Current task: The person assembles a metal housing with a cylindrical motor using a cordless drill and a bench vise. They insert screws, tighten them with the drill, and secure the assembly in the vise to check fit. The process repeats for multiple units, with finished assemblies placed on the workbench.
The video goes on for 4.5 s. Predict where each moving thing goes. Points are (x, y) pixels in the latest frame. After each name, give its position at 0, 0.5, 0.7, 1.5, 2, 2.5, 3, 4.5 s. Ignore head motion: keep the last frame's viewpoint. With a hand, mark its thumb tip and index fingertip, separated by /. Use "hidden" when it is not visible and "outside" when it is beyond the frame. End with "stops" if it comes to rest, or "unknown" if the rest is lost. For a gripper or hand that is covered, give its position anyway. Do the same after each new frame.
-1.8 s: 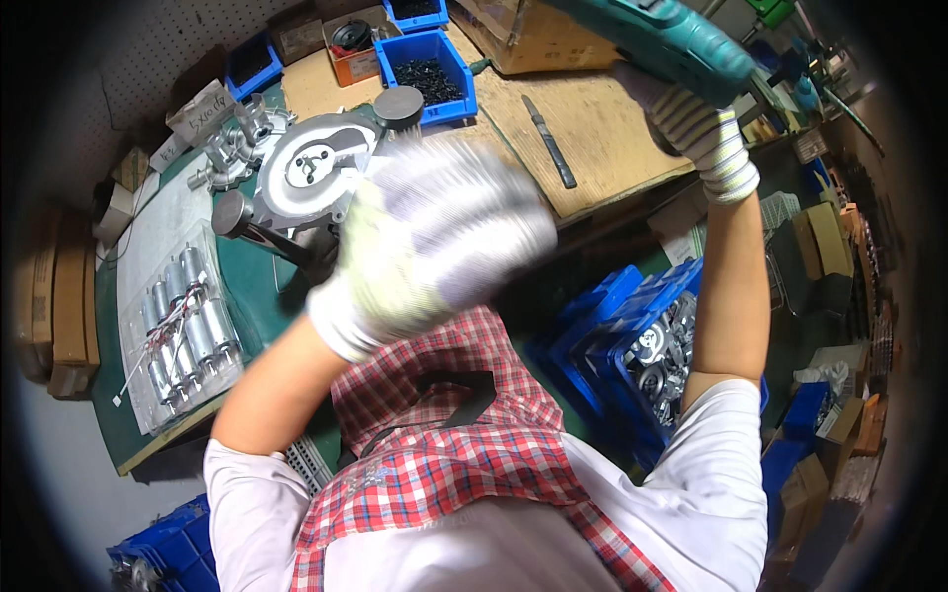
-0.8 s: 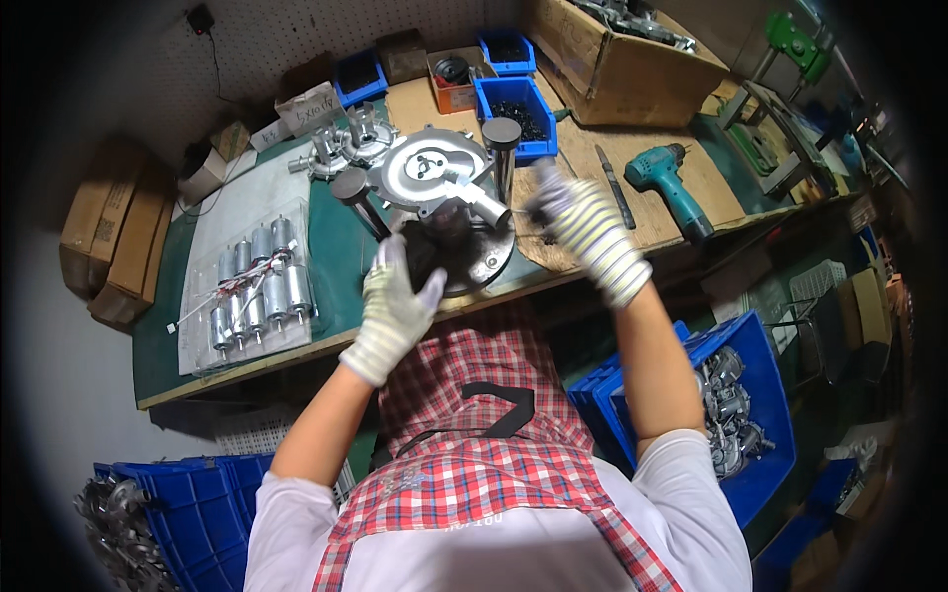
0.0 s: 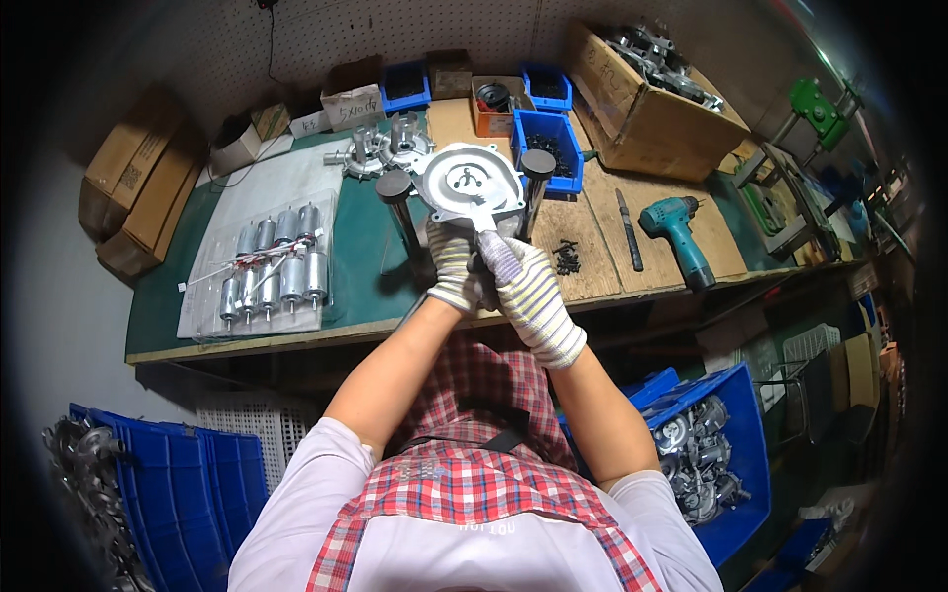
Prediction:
metal housing with motor fitted: (470, 182) (541, 305) (663, 382) hidden hidden hidden hidden hidden
round metal housing: (366, 152) (366, 152) (366, 152) (366, 152) (366, 152) (366, 152) (366, 152) (291, 183)
silver cylindrical motor: (231, 297) hidden hidden hidden (225, 303) (236, 293) (330, 292) (616, 380)
left hand: (459, 199)/(472, 189) (524, 340)/(526, 284) (562, 413)/(573, 363) (412, 295)/(413, 261) (237, 288)/(214, 285) (255, 293)/(236, 278) (339, 315)/(331, 257) (235, 188)/(236, 163)
right hand: (477, 232)/(461, 258) (501, 372)/(560, 283) (624, 406)/(636, 365) (724, 505)/(730, 503) (769, 419)/(780, 416) (653, 286)/(655, 267) (366, 343)/(376, 235) (638, 385)/(650, 347)

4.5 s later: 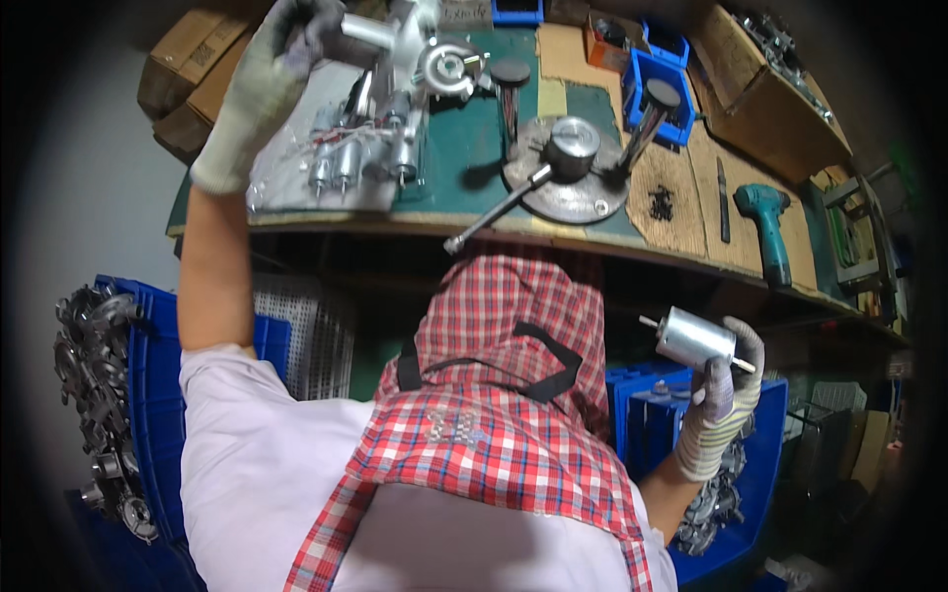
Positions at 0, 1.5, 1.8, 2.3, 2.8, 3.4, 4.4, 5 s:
round metal housing: (403, 36) (477, 330) (479, 330) (561, 284) (537, 291) (531, 302) (527, 272) (543, 283)
silver cylindrical motor: (696, 340) (480, 307) (471, 309) (506, 298) (538, 289) (533, 297) hidden hidden
small black screw: hidden hidden hidden hidden hidden hidden (662, 210) (571, 262)
left hand: (333, 36)/(338, 16) (495, 343)/(489, 274) (484, 344)/(483, 259) (439, 238)/(435, 202) (538, 331)/(542, 276) (542, 330)/(545, 274) (508, 262)/(511, 225) (547, 275)/(544, 255)
right hand: (715, 353)/(730, 319) (487, 331)/(491, 287) (480, 337)/(488, 299) (599, 260)/(578, 258) (554, 300)/(540, 285) (534, 325)/(536, 294) (661, 205)/(666, 204) (578, 269)/(585, 263)

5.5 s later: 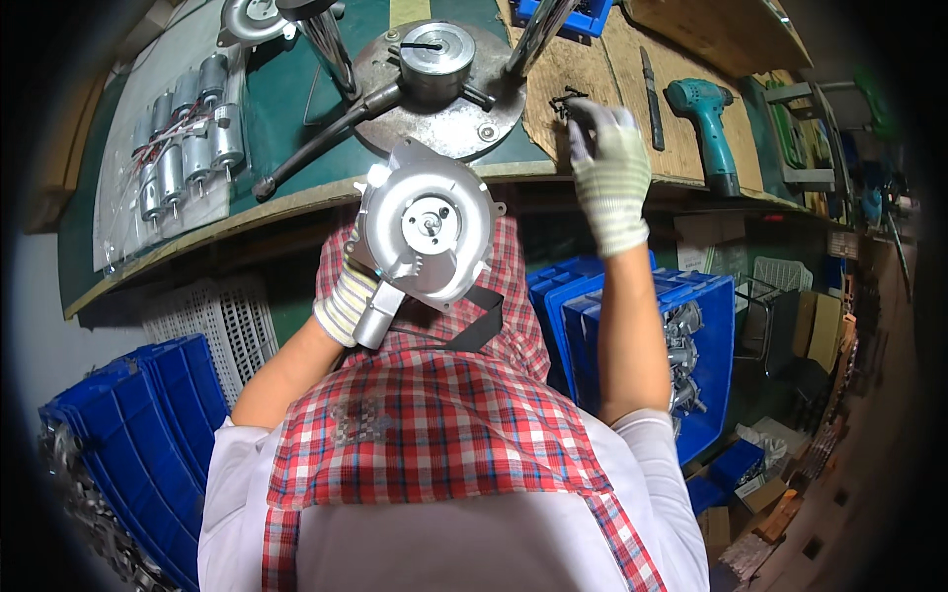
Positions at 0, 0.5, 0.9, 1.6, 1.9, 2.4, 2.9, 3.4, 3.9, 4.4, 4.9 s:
teal cordless drill: (704, 121) (704, 121) (704, 121) (704, 121) (704, 121) (704, 121) (704, 121) (699, 99) (644, 259) (516, 305) (522, 307)
round metal housing: (428, 226) (424, 216) (418, 229) (431, 245) (416, 227) (400, 217) (416, 222) (347, 273) (340, 271) (349, 275) (355, 276)
small black screw: (443, 213) (438, 201) (441, 212) (445, 233) (431, 213) (414, 202) (431, 208) (357, 263) (351, 262) (361, 265) (367, 267)
small black screw: hidden (554, 100) (422, 227) (422, 242) (402, 226) (391, 218) (408, 222) (340, 271) (333, 267) (342, 272) (350, 273)
small black screw: hidden hidden hidden hidden hidden (408, 245) (418, 245) (355, 284) (346, 283) (355, 288) (362, 289)
left hand: (371, 203)/(418, 181) (374, 203)/(400, 174) (436, 243)/(420, 199) (414, 235)/(416, 216) (388, 234)/(399, 193) (406, 231)/(384, 189) (395, 230)/(388, 190) (310, 254)/(339, 247) (320, 254)/(330, 242) (319, 255)/(326, 244) (351, 286)/(339, 252)
right hand: (567, 126)/(571, 112) (550, 107)/(555, 99) (440, 237)/(447, 206) (516, 139)/(532, 133) (555, 98)/(569, 96) (422, 250)/(433, 235) (440, 236)/(470, 218) (696, 121)/(725, 108) (593, 317)/(602, 249) (507, 367)/(482, 348) (515, 354)/(492, 337)

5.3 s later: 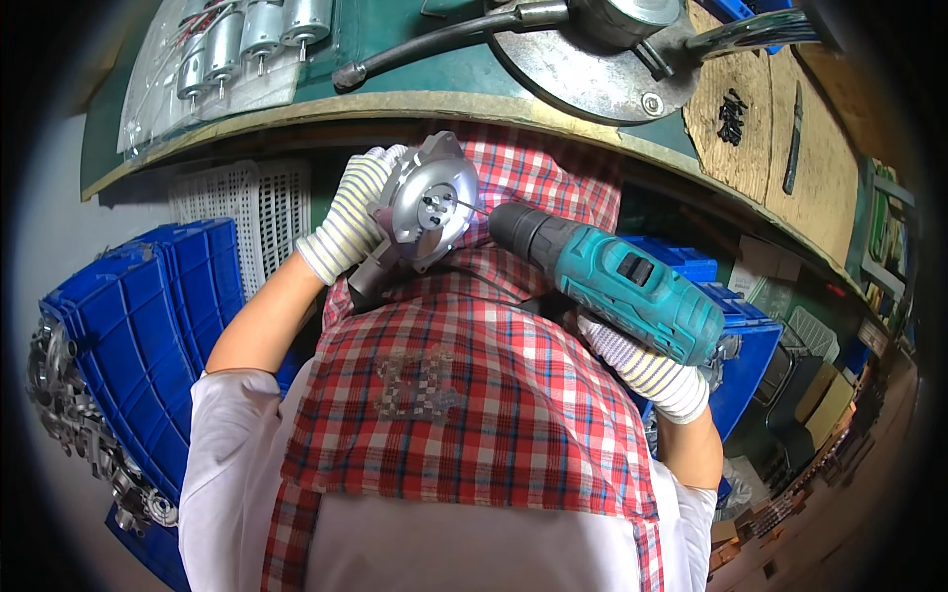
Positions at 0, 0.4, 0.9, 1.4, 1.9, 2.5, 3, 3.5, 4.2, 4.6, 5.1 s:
teal cordless drill: (622, 284) (625, 312) (610, 299) (611, 292) (613, 305) (606, 301) (743, 334) (867, 278) (841, 191) (845, 208) (845, 208)
round metal housing: (432, 204) (431, 205) (429, 203) (434, 200) (424, 196) (433, 194) (424, 193) outside outside outside outside
metal vise lever: (441, 40) (441, 40) (441, 40) (441, 40) (441, 40) (441, 40) (441, 40) hidden hidden hidden (491, 55)
small black screw: (447, 198) (448, 196) (450, 194) (450, 193) (442, 184) (450, 186) (441, 168) hidden hidden hidden hidden
small black screw: (428, 200) (429, 194) (431, 194) (431, 193) (420, 182) (430, 185) (404, 165) hidden hidden hidden hidden
small black screw: (436, 221) (435, 217) (436, 216) (437, 214) (429, 206) (436, 207) (417, 199) hidden hidden hidden hidden
left hand: (424, 209)/(415, 166) (419, 216)/(420, 159) (419, 216)/(419, 159) (415, 212)/(417, 160) (427, 198)/(429, 164) (412, 200)/(411, 152) (403, 173)/(428, 129) outside outside outside outside
right hand: (593, 337)/(571, 312) (587, 362)/(568, 328) (586, 347)/(569, 320) (583, 342)/(559, 321) (588, 352)/(566, 324) (587, 349)/(567, 325) (683, 382)/(718, 322) (845, 272)/(852, 253) (839, 188)/(850, 172) (453, 151)/(450, 118) (399, 108)/(420, 102)

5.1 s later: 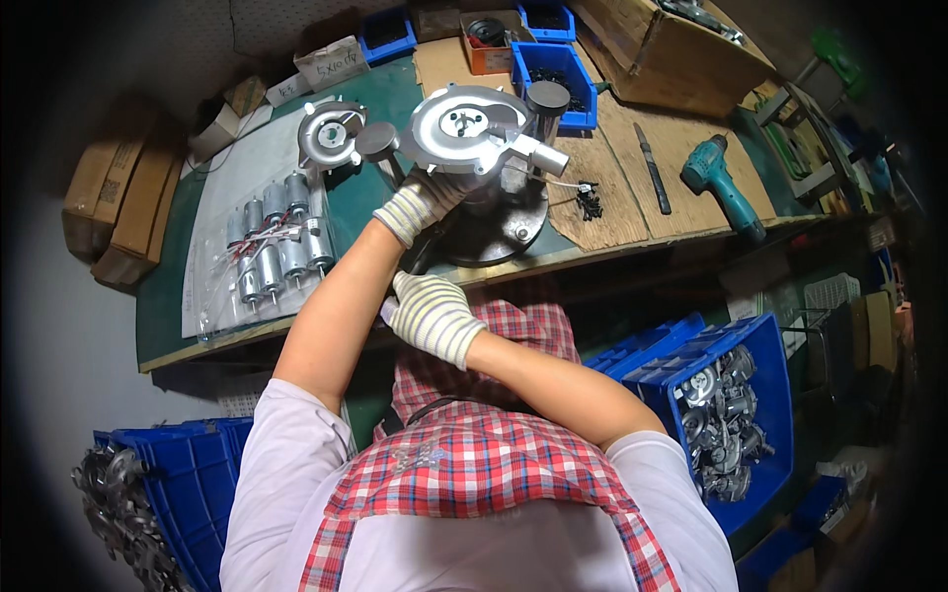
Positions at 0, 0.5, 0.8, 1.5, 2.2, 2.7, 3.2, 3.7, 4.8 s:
teal cordless drill: (715, 178) (715, 178) (715, 178) (710, 168) outside outside outside outside outside
metal vise lever: (425, 252) (464, 252) (534, 256) (552, 219) stops
left hand: (468, 177)/(490, 156) (478, 169)/(499, 140) (473, 176)/(492, 147) (451, 230)/(426, 192) (563, 66)/(555, 18) (555, 59)/(539, 24) (522, 35)/outside (503, 19)/outside (522, 10)/outside
right hand: (388, 301)/(400, 295) (446, 311)/(434, 302) (575, 278)/(568, 247) (717, 195)/(732, 164) (660, 42)/outside outside outside outside outside

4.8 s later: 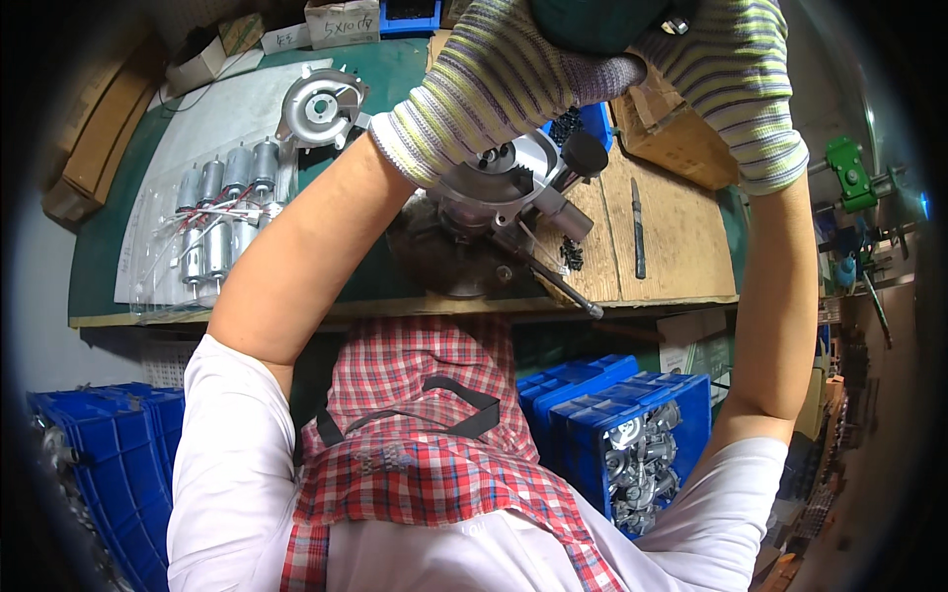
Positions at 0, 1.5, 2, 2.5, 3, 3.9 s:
teal cordless drill: (600, 22) (626, 31) (596, 36) (616, 38) (622, 39) (600, 46)
left hand: (613, 59)/(671, 34) (643, 104)/(685, 39) (629, 62)/(642, 12) (644, 93)/(659, 37) (641, 127)/(652, 61) (637, 132)/(629, 40)
right hand: outside (691, 6)/outside (702, 15)/outside (689, 28)/outside (683, 39)/outside (700, 12)/outside

